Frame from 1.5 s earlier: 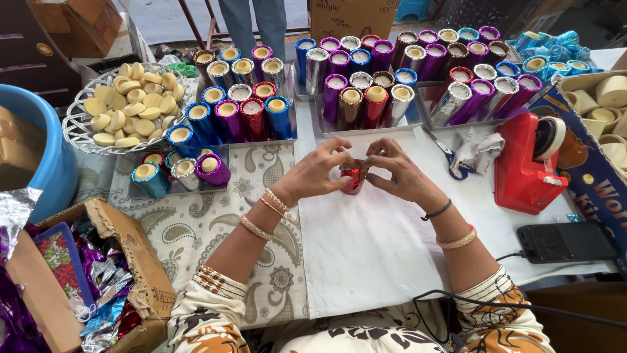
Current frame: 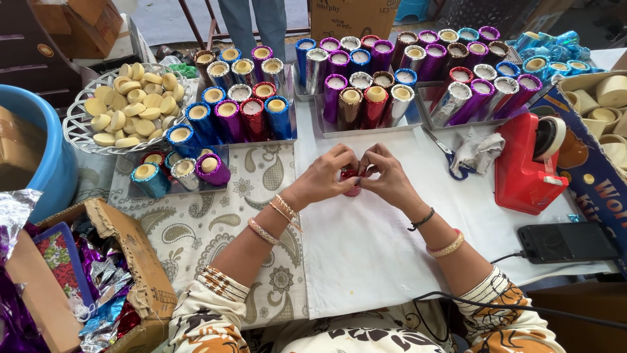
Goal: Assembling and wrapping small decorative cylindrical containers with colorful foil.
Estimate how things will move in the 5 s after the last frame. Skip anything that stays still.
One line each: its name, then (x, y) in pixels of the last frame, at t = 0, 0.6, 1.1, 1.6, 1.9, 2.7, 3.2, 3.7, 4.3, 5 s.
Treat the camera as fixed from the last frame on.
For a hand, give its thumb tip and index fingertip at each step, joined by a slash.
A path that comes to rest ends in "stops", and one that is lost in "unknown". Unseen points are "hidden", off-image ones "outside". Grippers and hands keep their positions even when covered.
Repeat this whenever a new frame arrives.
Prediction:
left hand: (356, 182)/(354, 169) (353, 180)/(355, 151) (353, 180)/(352, 160) (353, 179)/(354, 163) (349, 169)/(352, 158) (349, 176)/(349, 164) (353, 164)/(353, 159) (341, 184)/(348, 176) (345, 184)/(346, 177) (349, 195)/(351, 179)
right hand: (355, 180)/(363, 172) (357, 176)/(361, 169) (356, 169)/(365, 157) (362, 190)/(359, 182) stops

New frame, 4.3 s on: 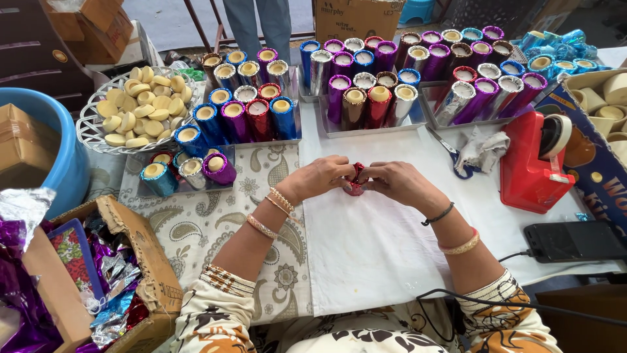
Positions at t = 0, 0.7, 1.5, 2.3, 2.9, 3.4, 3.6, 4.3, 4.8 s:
red foil-wrapped cylinder: (355, 179) (356, 179) (359, 178) (358, 179) (358, 182) (360, 180) (359, 181) (360, 179) (360, 168)
right hand: (363, 186)/(360, 181) (363, 188)/(362, 182) (361, 189)/(360, 177) (372, 183)/(363, 173) (364, 188)/(363, 179) (365, 168)/(358, 155) (363, 171)/(358, 167) (371, 166)/(368, 166) (362, 158)/(357, 151)

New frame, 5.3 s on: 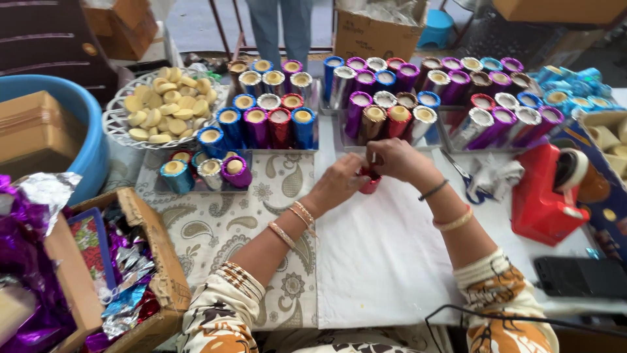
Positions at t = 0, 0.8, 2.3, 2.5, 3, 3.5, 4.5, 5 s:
left hand: (367, 178)/(366, 166) (372, 184)/(369, 167) (369, 182)/(370, 171) (369, 181)/(370, 169) (370, 182)/(371, 169) (375, 183)/(370, 168) (369, 187)/(374, 176) (370, 186)/(370, 179)
right hand: (371, 169)/(374, 159) (377, 151)/(376, 156) (370, 166)/(376, 164) (371, 167)/(376, 163) (383, 159)/(381, 157) (390, 182)/(381, 173) (381, 185)/(373, 174) (382, 182)/(380, 180)

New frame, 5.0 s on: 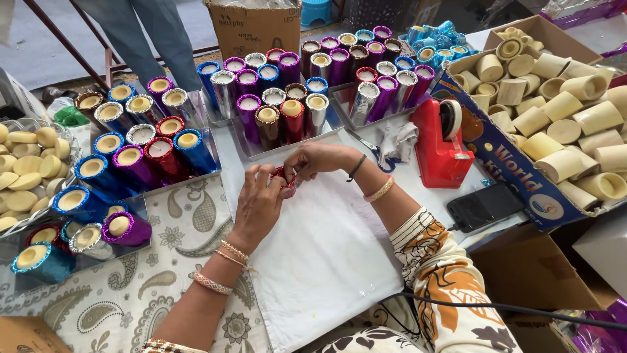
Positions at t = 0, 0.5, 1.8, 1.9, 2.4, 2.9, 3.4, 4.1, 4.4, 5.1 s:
left hand: (283, 191)/(281, 185) (288, 193)/(276, 174) (287, 194)/(278, 179) (288, 194)/(279, 178) (287, 193)/(282, 181) (285, 193)/(278, 179) (287, 192)/(280, 171) (279, 187)/(281, 178) (280, 186)/(276, 177) (279, 188)/(274, 177)

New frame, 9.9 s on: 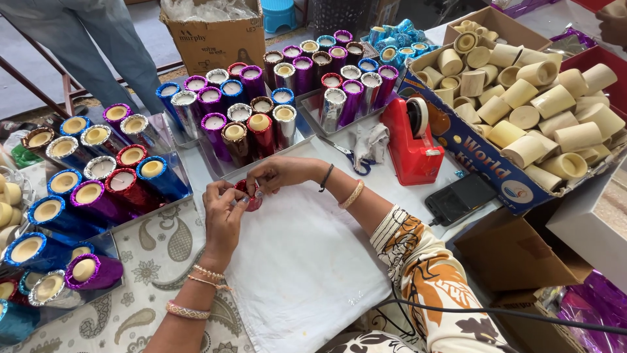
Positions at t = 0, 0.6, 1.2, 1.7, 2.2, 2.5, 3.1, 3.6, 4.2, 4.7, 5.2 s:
left hand: (245, 201)/(246, 200) (246, 200)/(246, 199) (247, 200)/(246, 198) (247, 200)/(247, 198) (247, 200)/(246, 194) (247, 199)/(243, 188) (246, 198)/(241, 186) (246, 196)/(242, 186) (245, 196)/(242, 185) (248, 197)/(238, 183) (247, 191)/(233, 177)
right hand: (263, 192)/(249, 194) (255, 197)/(252, 195) (255, 198)/(254, 196) (254, 197)/(255, 194) (254, 196)/(256, 194) (255, 195)/(257, 194) (254, 193)/(257, 192) (254, 191)/(258, 191) (248, 181)/(242, 174) (246, 183)/(239, 176) (248, 178)/(244, 170)

